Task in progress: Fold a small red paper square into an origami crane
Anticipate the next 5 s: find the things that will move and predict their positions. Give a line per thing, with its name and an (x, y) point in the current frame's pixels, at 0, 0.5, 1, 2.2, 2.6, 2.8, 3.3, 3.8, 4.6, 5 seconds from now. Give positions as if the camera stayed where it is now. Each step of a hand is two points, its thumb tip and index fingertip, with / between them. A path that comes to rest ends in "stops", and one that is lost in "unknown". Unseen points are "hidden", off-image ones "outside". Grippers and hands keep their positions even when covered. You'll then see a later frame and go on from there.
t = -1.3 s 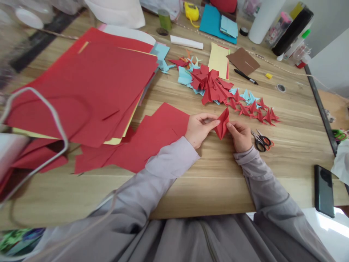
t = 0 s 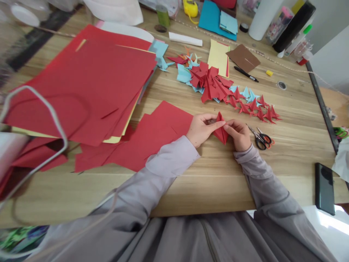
small folded red origami paper: (221, 129) (221, 133) (220, 132) (218, 131) (218, 134) (218, 134) (217, 135) (220, 134) (218, 135) (217, 137)
left hand: (228, 123)/(224, 121) (221, 124)/(221, 120) (217, 115)/(217, 115) (216, 107)/(218, 120) (222, 116)/(218, 122) (222, 114)/(217, 123) (221, 112)/(216, 126) (223, 119)/(225, 121) (226, 122)/(218, 126) (221, 115)/(218, 125)
right hand: (224, 125)/(223, 128) (221, 130)/(221, 127) (220, 129)/(221, 127) (220, 130)/(220, 129) (219, 128)/(220, 131) (219, 129)/(220, 132) (214, 134)/(219, 135) (218, 131)/(221, 134) (215, 133)/(217, 133) (214, 135)/(217, 135)

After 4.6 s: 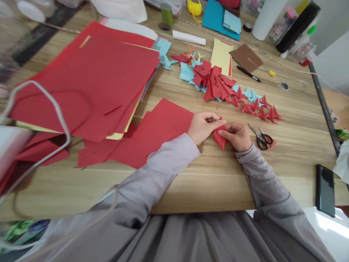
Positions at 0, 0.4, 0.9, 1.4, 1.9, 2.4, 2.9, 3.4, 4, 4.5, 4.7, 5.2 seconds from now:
small folded red origami paper: (220, 135) (219, 136) (220, 136) (220, 134) (226, 125) (225, 127) (224, 126) (223, 126) (223, 129) (224, 124) stops
left hand: (228, 121)/(221, 125) (224, 114)/(220, 124) (229, 123)/(219, 129) (227, 114)/(221, 126) (225, 124)/(224, 120) (225, 120)/(224, 118) (226, 125)/(225, 114) (225, 119)/(221, 115) (227, 125)/(225, 119) (226, 121)/(223, 112) (225, 120)/(221, 112) (227, 122)/(223, 114)
right hand: (217, 132)/(218, 132) (216, 134)/(219, 134) (216, 133)/(222, 136) (217, 131)/(221, 134) (227, 121)/(227, 125) (228, 124)/(227, 120) (229, 122)/(227, 118) (227, 122)/(227, 126) (225, 124)/(226, 128) (222, 125)/(226, 124) (222, 125)/(226, 120) (221, 128)/(226, 115)

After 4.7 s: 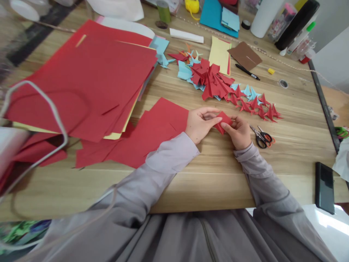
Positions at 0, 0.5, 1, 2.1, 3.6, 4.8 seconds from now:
small folded red origami paper: (223, 122) (222, 120) (222, 120) (223, 120) (219, 130) (219, 118)
left hand: (224, 119)/(220, 111) (225, 121)/(222, 113) (223, 115)/(221, 112) (225, 116)/(224, 115) (227, 120)/(225, 123) (220, 113)/(219, 107)
right hand: (220, 124)/(225, 118) (220, 126)/(224, 113) (218, 129)/(222, 114) (220, 129)/(223, 107) (220, 127)/(220, 108) (223, 126)/(226, 113)

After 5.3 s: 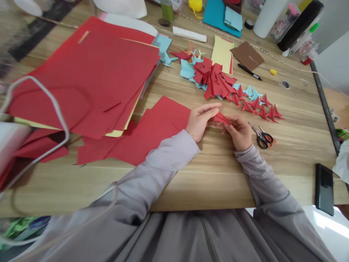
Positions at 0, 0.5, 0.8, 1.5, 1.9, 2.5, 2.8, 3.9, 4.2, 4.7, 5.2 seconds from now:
left hand: (219, 110)/(222, 105) (229, 123)/(226, 121) (230, 124)/(227, 121) (230, 126)/(226, 118) (229, 126)/(228, 118) (222, 114)/(219, 109) (225, 119)/(225, 111) (225, 124)/(229, 113) (227, 127)/(229, 113) (228, 115)/(225, 113) (228, 122)/(226, 116)
right hand: (224, 125)/(224, 119) (228, 121)/(229, 121) (228, 121)/(230, 123) (230, 119)/(232, 122) (224, 122)/(229, 123) (225, 122)/(229, 127) (228, 121)/(230, 116) (232, 119)/(232, 117) (234, 118)/(232, 115) (224, 125)/(228, 114) (228, 121)/(229, 119)

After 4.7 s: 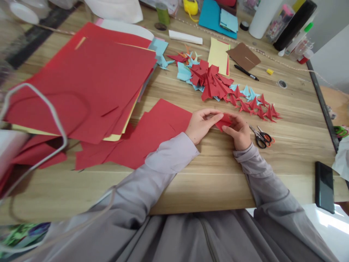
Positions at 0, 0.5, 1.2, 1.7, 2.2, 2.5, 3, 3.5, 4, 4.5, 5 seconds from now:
small folded red origami paper: (224, 123) (223, 124) (225, 125) (228, 124) (227, 126) (228, 125) (225, 127) (228, 128) (226, 129) (223, 130) (221, 131)
left hand: (225, 116)/(222, 114) (226, 122)/(224, 117) (226, 120)/(224, 121) (224, 116)/(223, 121) (228, 122)/(223, 122) (225, 122)/(224, 119) (224, 122)/(222, 120) (228, 125)/(227, 121) (229, 125)/(225, 125) (228, 123)/(224, 123) (228, 119)/(220, 125)
right hand: (222, 126)/(225, 115) (225, 122)/(226, 119) (223, 123)/(225, 122) (225, 122)/(226, 121) (224, 123)/(225, 123) (225, 122)/(226, 122) (223, 125)/(225, 121) (223, 124)/(224, 124) (218, 128)/(221, 129) (216, 131)/(220, 132) (216, 133)/(219, 133)

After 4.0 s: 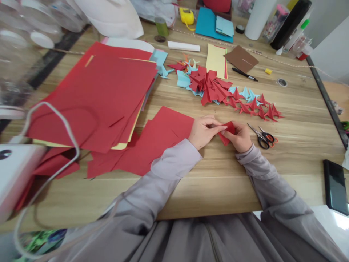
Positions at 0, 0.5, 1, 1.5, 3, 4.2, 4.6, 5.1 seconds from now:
small folded red origami paper: (227, 132) (224, 133) (222, 134) (226, 133) (225, 126) (222, 129) (220, 126) (219, 124)
left hand: (230, 127)/(226, 127) (228, 126)/(225, 126) (228, 122)/(221, 128) (228, 129)/(225, 124) (222, 124)/(219, 119) (220, 120)/(219, 120) (218, 121)/(217, 119) (218, 119)/(217, 116)
right hand: (219, 131)/(222, 132) (218, 134)/(221, 135) (217, 136)/(221, 136) (219, 132)/(221, 132) (219, 125)/(220, 123) (216, 130)/(219, 129) (231, 121)/(223, 126) (225, 124)/(220, 126)

